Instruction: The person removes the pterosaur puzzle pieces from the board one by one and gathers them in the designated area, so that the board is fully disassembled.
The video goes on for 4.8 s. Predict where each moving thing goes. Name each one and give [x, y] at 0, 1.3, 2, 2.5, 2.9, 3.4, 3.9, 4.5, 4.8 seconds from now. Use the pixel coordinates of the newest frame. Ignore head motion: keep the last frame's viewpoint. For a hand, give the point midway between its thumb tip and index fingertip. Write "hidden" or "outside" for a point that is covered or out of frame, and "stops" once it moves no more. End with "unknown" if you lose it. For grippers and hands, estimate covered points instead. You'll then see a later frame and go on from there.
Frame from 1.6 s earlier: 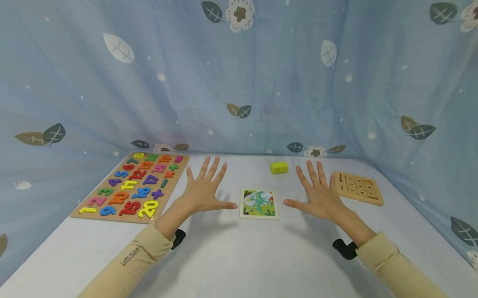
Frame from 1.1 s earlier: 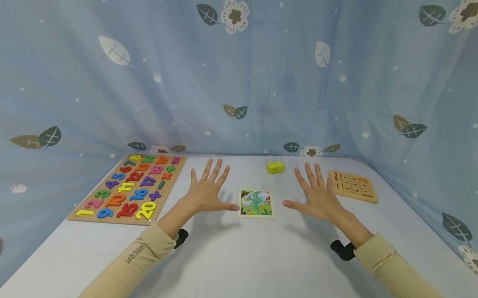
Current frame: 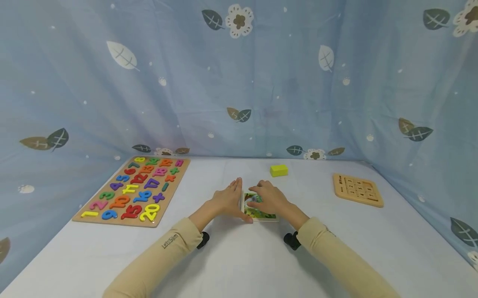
puzzle piece with dark green and brown corner: [249, 197] [245, 194] [251, 190] [250, 191] [261, 189] [280, 189] [283, 195] hidden hidden
right hand: [247, 199] [242, 198] [246, 199] [247, 198] [258, 195] [275, 195] [280, 198] [264, 193] [253, 194]

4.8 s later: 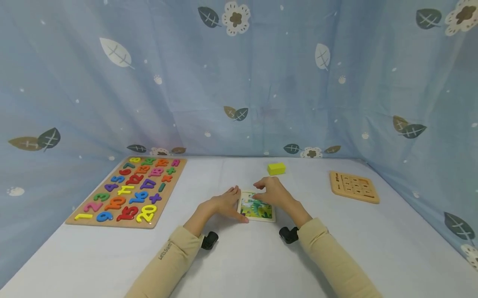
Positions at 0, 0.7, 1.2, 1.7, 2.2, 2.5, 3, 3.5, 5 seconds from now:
puzzle piece with teal pterosaur head: [255, 197] [256, 195] [256, 195] [256, 195] [256, 194] [257, 195] [257, 193] [257, 192] [267, 189]
right hand: [252, 193] [250, 200] [251, 198] [251, 200] [251, 199] [251, 201] [252, 199] [251, 197] [261, 193]

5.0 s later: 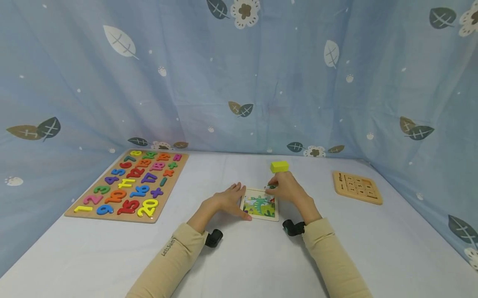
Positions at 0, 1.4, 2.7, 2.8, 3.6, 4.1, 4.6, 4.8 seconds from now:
puzzle piece with teal pterosaur head: [272, 187] [300, 193] hidden hidden [305, 195] stops
right hand: [265, 191] [298, 194] [281, 190] [277, 191] [264, 196] stops

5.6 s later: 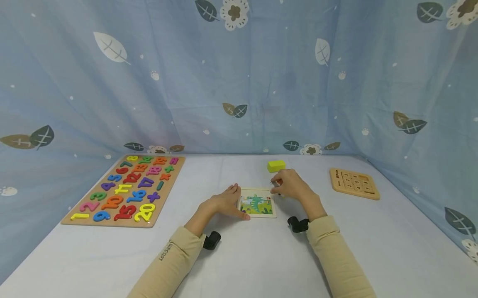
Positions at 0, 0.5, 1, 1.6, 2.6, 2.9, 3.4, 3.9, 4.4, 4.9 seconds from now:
pale puzzle piece with red spot: [276, 185] [291, 182] [300, 183] [311, 187] [316, 193] stops
right hand: [270, 189] [285, 185] [294, 186] [307, 189] [314, 196] [315, 194] [297, 176] [265, 182] [249, 193] [244, 201]

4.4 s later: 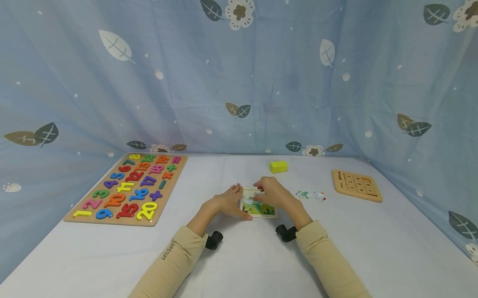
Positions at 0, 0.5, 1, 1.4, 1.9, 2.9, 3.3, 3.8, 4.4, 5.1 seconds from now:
puzzle piece with pale and green scenery: [248, 202] [250, 200] [250, 199] [249, 198] [251, 197] [273, 193] [282, 196] [286, 202] [286, 205] [286, 206]
right hand: [251, 194] [246, 201] [246, 203] [244, 203] [244, 201] [269, 196] [279, 199] [282, 205] stops

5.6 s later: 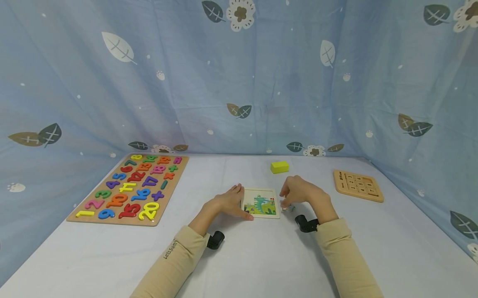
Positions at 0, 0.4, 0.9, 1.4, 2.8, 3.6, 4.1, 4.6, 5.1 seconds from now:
puzzle piece with teal pterosaur body: [260, 203] [260, 203] [260, 203] [260, 199] [261, 197] [264, 194] [270, 191] [275, 191] [281, 191]
right hand: [280, 204] [267, 201] [257, 199] [256, 202] [255, 202] [257, 200] [264, 198] [270, 198] [276, 197]

